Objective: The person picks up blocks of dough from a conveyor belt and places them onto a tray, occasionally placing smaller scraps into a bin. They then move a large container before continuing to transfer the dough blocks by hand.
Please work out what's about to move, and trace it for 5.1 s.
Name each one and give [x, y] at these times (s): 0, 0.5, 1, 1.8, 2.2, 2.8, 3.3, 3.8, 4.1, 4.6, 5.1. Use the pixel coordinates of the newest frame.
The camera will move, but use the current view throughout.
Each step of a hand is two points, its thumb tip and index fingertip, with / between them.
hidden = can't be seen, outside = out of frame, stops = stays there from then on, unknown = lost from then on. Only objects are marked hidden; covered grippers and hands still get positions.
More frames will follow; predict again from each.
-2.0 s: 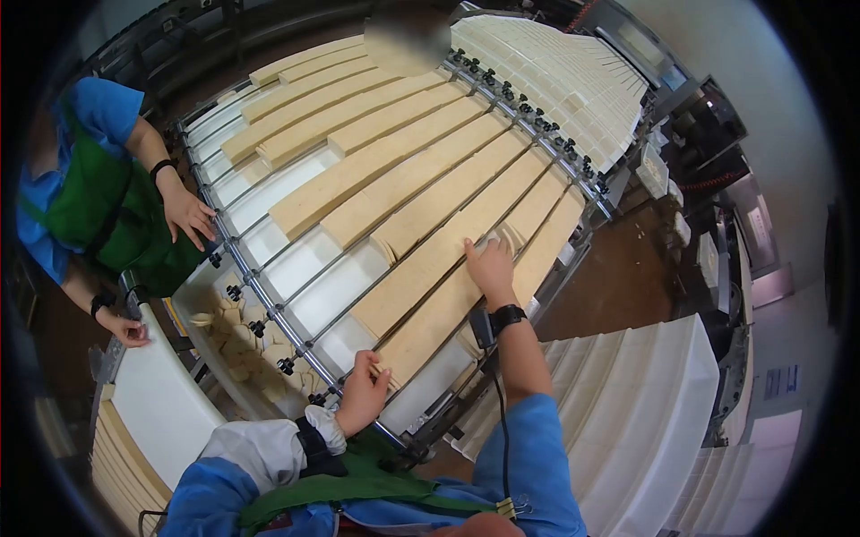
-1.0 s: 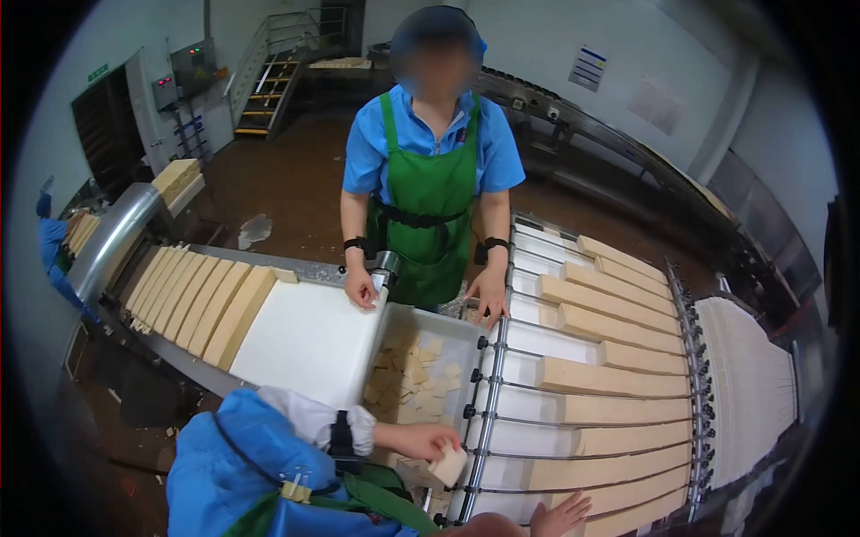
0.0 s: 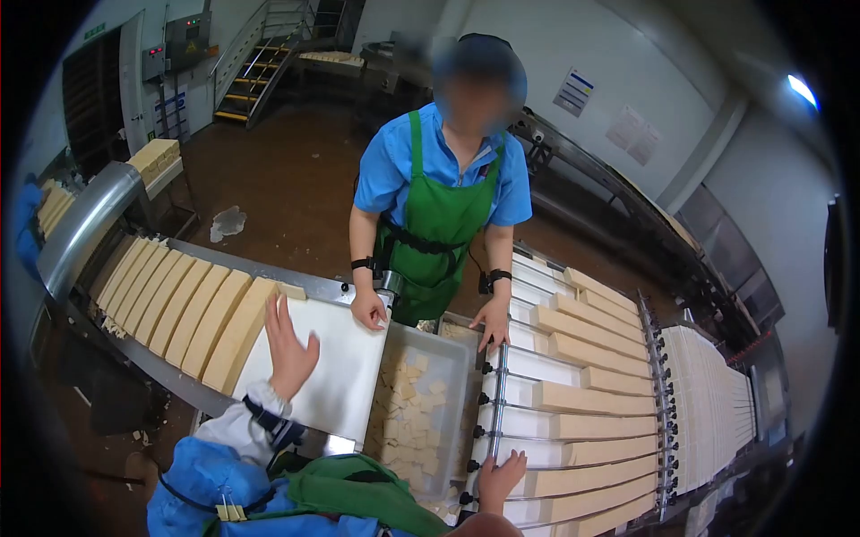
long pale dough block: [216, 324] [216, 324] [216, 324] [222, 323] [224, 325] [259, 345] [285, 360] [315, 368] [466, 432] [503, 450] [526, 451]
left hand: [310, 335]/[281, 297] [470, 309]/[486, 278] [267, 304]/[244, 282] [207, 380]/[189, 359] [210, 381]/[197, 359] [228, 379]/[220, 347] [235, 385]/[235, 353] [270, 384]/[269, 355] [411, 434]/[423, 401] [482, 464]/[492, 427] [504, 461]/[507, 432]
right hand: [491, 459]/[515, 452] [474, 459]/[499, 450] [475, 456]/[492, 451] [247, 275]/[254, 249] [224, 297]/[241, 278] [278, 319]/[307, 306] [333, 363]/[326, 326] [357, 366]/[356, 346] [513, 448]/[521, 425] [545, 434]/[556, 446] [562, 440]/[581, 449]

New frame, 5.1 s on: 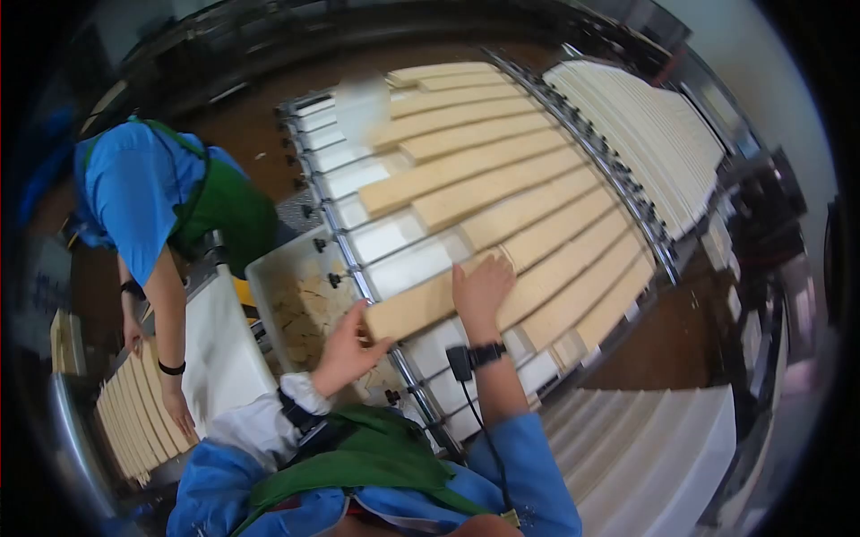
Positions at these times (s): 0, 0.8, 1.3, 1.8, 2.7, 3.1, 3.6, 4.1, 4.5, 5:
long pale dough block: [427, 301] [494, 263] stops
long pale dough block: [148, 407] [148, 407] [148, 407] [148, 407] [175, 395] [172, 397] [210, 386] [278, 331] [385, 271] [412, 257]
small stack of dough slices: hidden [402, 312] [467, 315] [491, 306] hidden hidden hidden hidden hidden hidden
left hand: [386, 340]/[367, 305] [359, 330]/[353, 297] [299, 370]/[292, 353] [296, 370]/[289, 355] [187, 439]/[176, 437] [179, 432]/[178, 431] [202, 429]/[185, 406] [245, 372]/[229, 339] [343, 307]/[324, 266] [349, 286]/[339, 267]
right hand: [458, 264]/[493, 259] [391, 317]/[409, 296] [465, 329]/[481, 304] [469, 320]/[511, 292] [145, 371]/[137, 347] [142, 364]/[140, 342] [216, 376]/[214, 333] [326, 319]/[318, 282] [430, 239]/[458, 226] [367, 290]/[385, 278]

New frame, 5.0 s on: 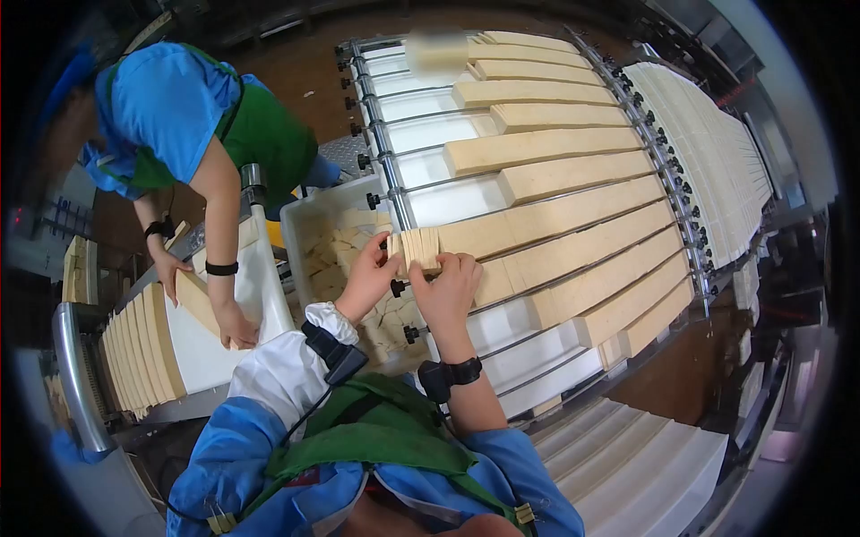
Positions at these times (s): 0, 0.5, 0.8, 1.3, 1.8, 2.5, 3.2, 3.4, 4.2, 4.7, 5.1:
long pale dough block: [477, 238] [524, 233] stops
long pale dough block: [160, 342] [160, 342] [160, 342] [160, 342] [160, 342] [179, 340] [214, 343] [218, 343] [525, 419] [553, 397] [580, 384]
thin dough scrap: [395, 250] [344, 260] hidden hidden hidden hidden hidden hidden hidden hidden hidden
small stack of dough slices: [423, 250] [487, 305] [522, 316] hidden hidden hidden hidden hidden hidden hidden hidden
left hand: [400, 255]/[390, 231] [330, 274]/[320, 242] [327, 307]/[320, 289] [307, 327]/[300, 309] [217, 377]/[206, 367] [175, 385]/[168, 381] [196, 383]/[182, 357] [205, 375]/[195, 354] [474, 466]/[479, 427] [499, 427]/[498, 403] [530, 405]/[531, 381]
right hand: [421, 266]/[444, 256] [475, 323]/[512, 289] [503, 332]/[533, 305] [513, 312]/[558, 293] [244, 322]/[230, 293] [154, 313]/[152, 287] [212, 319]/[235, 286] [238, 343]/[224, 302] [573, 404]/[576, 369] [601, 334]/[624, 339] [621, 336]/[650, 337]

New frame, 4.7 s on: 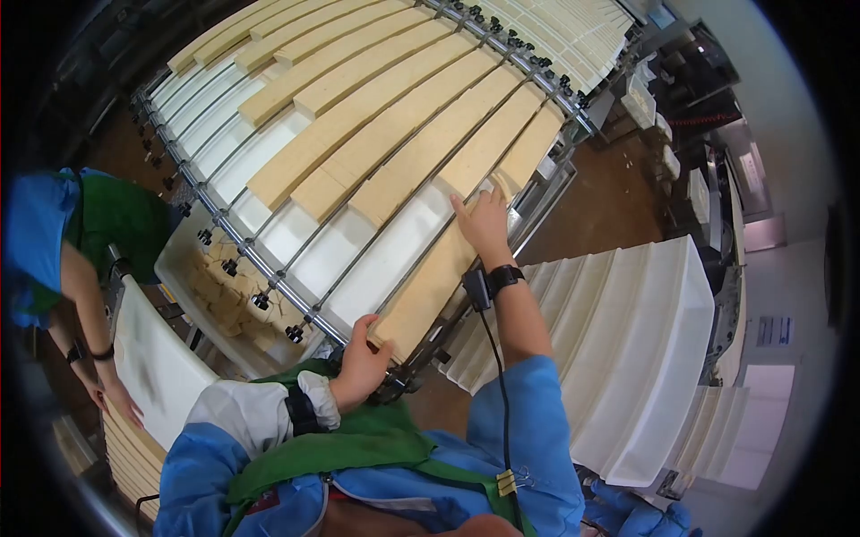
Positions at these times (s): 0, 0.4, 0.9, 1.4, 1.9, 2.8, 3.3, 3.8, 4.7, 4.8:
long pale dough block: [430, 285] [454, 256] [476, 211] hidden hidden hidden hidden hidden hidden hidden
long pale dough block: [148, 444] [148, 444] [148, 444] [148, 444] [151, 431] [162, 404] [166, 384] [338, 300] [401, 158] [401, 158]
thin dough scrap: hidden [409, 303] [338, 336] hidden hidden hidden hidden hidden hidden hidden
left hand: [391, 343]/[378, 320] [414, 306]/[401, 281] [325, 341]/[331, 301] [180, 417]/[177, 410] [174, 476]/[166, 484] [171, 455]/[153, 443] [167, 426]/[145, 409] [304, 382]/[294, 334] [351, 294]/[345, 271] [305, 312]/[309, 290]
right hand: [452, 196]/[487, 189] [478, 187]/[515, 172] [416, 293]/[431, 242] [184, 346]/[153, 321] [116, 434]/[102, 423] [130, 387]/[130, 357] [167, 359]/[150, 341] [407, 270]/[378, 229] [352, 281]/[349, 241] [351, 283]/[344, 246]

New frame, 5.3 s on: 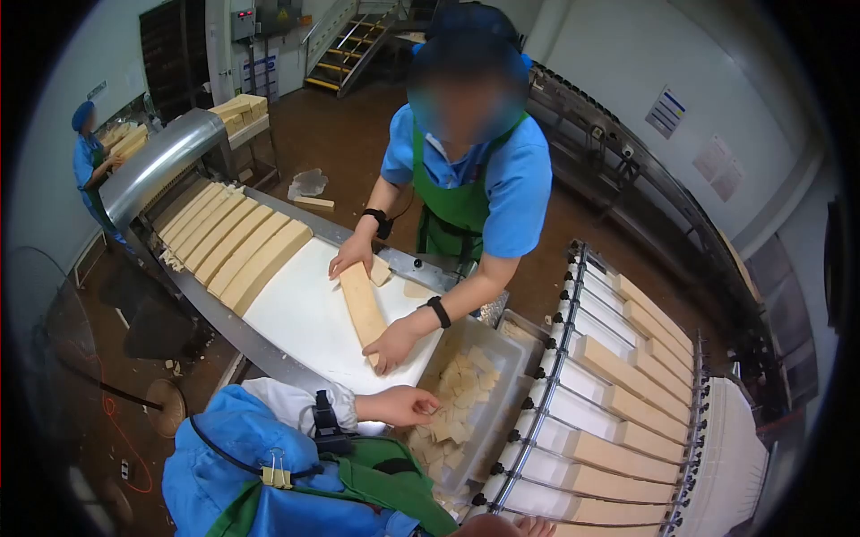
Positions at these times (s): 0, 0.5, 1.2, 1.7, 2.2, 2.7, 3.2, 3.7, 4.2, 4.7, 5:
long pale dough block: [266, 266] [266, 266] [272, 274] [293, 289] [346, 333] [548, 391] [604, 416] stops
left hand: [430, 422]/[434, 408] [313, 343]/[312, 333] [244, 301]/[232, 282] [262, 313]/[257, 290] [304, 344]/[307, 315] [503, 391]/[517, 361] [582, 409]/[581, 388] [560, 395]/[566, 377] [430, 360]/[425, 345] [309, 346]/[306, 341] [279, 339]/[268, 324]
right hand: [515, 528]/[526, 519] [401, 370]/[400, 357] [277, 240]/[292, 226] [319, 256]/[340, 251] [387, 341]/[388, 323] [575, 414]/[589, 387] [602, 434]/[618, 427] [552, 476]/[561, 470] [503, 433]/[512, 425] [412, 372]/[420, 359] [366, 350]/[371, 337]

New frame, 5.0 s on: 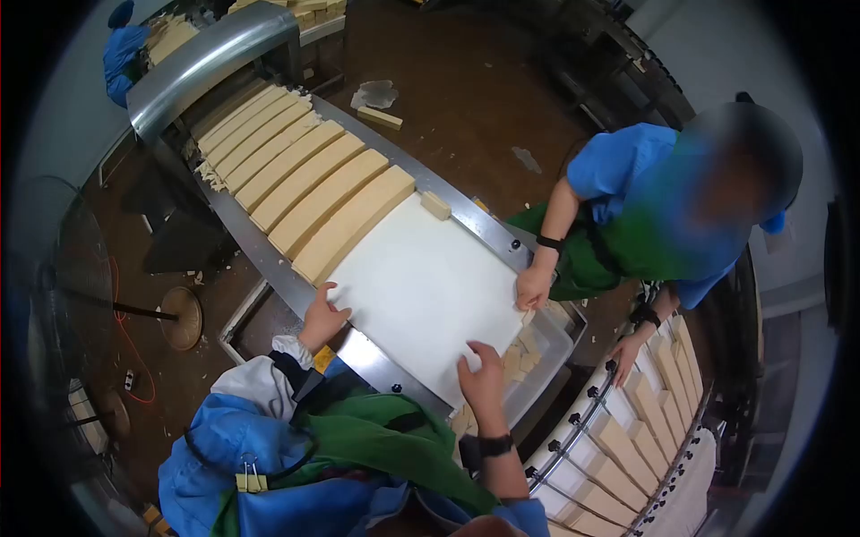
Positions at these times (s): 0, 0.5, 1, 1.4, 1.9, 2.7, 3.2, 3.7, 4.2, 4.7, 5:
long pale dough block: [353, 223] [351, 233] [360, 245] [413, 312] [535, 422] [599, 499] [603, 508] [631, 520] [631, 520] hidden hidden
small stack of dough slices: hidden hidden hidden hidden hidden hidden [567, 475] [572, 477] [600, 461] hidden hidden
left hand: [349, 311]/[334, 288] [324, 278]/[304, 250] [329, 282]/[318, 254] [360, 310]/[374, 277] [478, 401]/[500, 373] [569, 486]/[578, 458] [554, 467]/[562, 449] [541, 445]/[565, 430] [484, 417]/[484, 402] [493, 426]/[491, 409] [487, 426]/[488, 412]
right hand: [463, 359]/[471, 344] [365, 189]/[391, 170] [396, 205]/[425, 200] [438, 344]/[480, 318] [547, 446]/[569, 433] [575, 498]/[589, 495] [559, 483]/[572, 483] [568, 478]/[583, 472] [589, 460]/[609, 463] [592, 459]/[620, 467] [560, 464]/[590, 462]

